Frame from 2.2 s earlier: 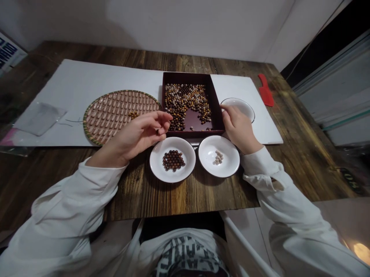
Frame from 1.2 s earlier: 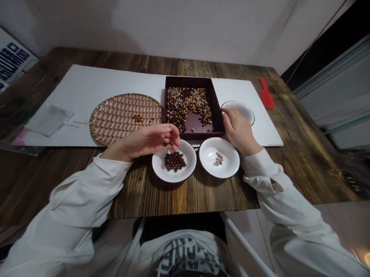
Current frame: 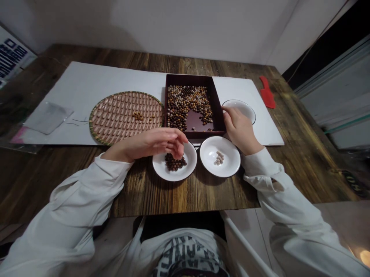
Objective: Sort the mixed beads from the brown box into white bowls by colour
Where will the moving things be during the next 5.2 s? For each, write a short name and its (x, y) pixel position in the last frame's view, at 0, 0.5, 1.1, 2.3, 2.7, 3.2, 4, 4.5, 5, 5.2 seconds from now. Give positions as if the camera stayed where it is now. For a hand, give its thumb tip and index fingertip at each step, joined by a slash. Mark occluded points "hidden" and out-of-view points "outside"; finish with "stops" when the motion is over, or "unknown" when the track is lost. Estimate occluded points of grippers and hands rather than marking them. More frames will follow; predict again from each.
left hand: (181, 138)/(186, 144) (179, 137)/(187, 141) (171, 122)/(175, 121) (177, 136)/(182, 132) (177, 136)/(183, 132) (177, 137)/(181, 133) (174, 135)/(179, 137) stops
right hand: (225, 111)/(218, 109) (225, 112)/(218, 108) (222, 114)/(218, 105) (204, 136)/(201, 131) (205, 134)/(198, 131) stops

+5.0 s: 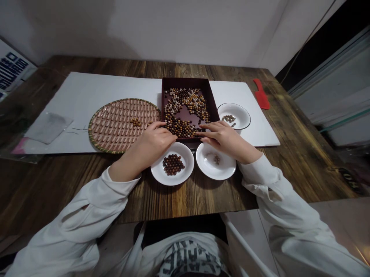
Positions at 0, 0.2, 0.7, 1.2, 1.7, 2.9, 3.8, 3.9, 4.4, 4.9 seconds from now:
right hand: (202, 139)/(195, 134) (202, 139)/(195, 134) (201, 140)/(196, 136) (200, 140)/(196, 136) (199, 143)/(196, 130) (200, 135)/(205, 140) (209, 130)/(202, 131) stops

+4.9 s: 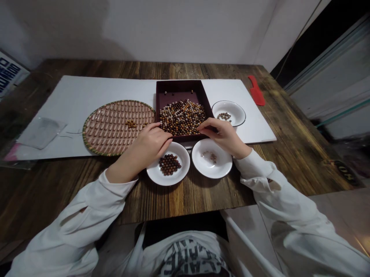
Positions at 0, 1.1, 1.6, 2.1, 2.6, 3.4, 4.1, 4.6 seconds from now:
pale beige bead: (198, 129) (206, 125) (210, 124) (209, 126) (208, 130) hidden hidden hidden
right hand: (202, 130)/(198, 131) (208, 126)/(207, 123) (212, 123)/(212, 118) (211, 127)/(209, 121) (210, 129)/(205, 122) (210, 132)/(202, 124) (209, 132)/(204, 125) (211, 127)/(205, 122)

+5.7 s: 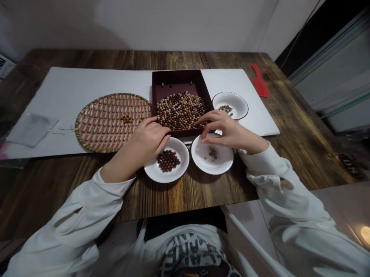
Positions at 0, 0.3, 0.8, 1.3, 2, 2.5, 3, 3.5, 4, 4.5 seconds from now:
grey-brown bead: hidden hidden hidden (204, 148) (201, 141) (199, 135) (198, 131) (205, 121) (214, 111) (219, 108)
right hand: (201, 142)/(203, 141) (207, 151)/(205, 147) (209, 150)/(207, 147) (204, 144)/(205, 146) (201, 142)/(202, 143) (200, 135)/(200, 136) (200, 131)/(198, 133) (207, 121)/(205, 121) (217, 110)/(212, 111) (221, 108)/(219, 108)

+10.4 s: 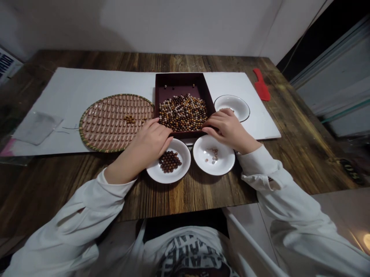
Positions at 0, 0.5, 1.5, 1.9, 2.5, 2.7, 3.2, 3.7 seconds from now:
right hand: (203, 129)/(203, 130) (199, 138)/(207, 134) (219, 113)/(203, 130) (224, 109)/(204, 129) (214, 114)/(204, 130) (204, 125)/(203, 130) (205, 126)/(203, 127) (206, 123)/(204, 123)

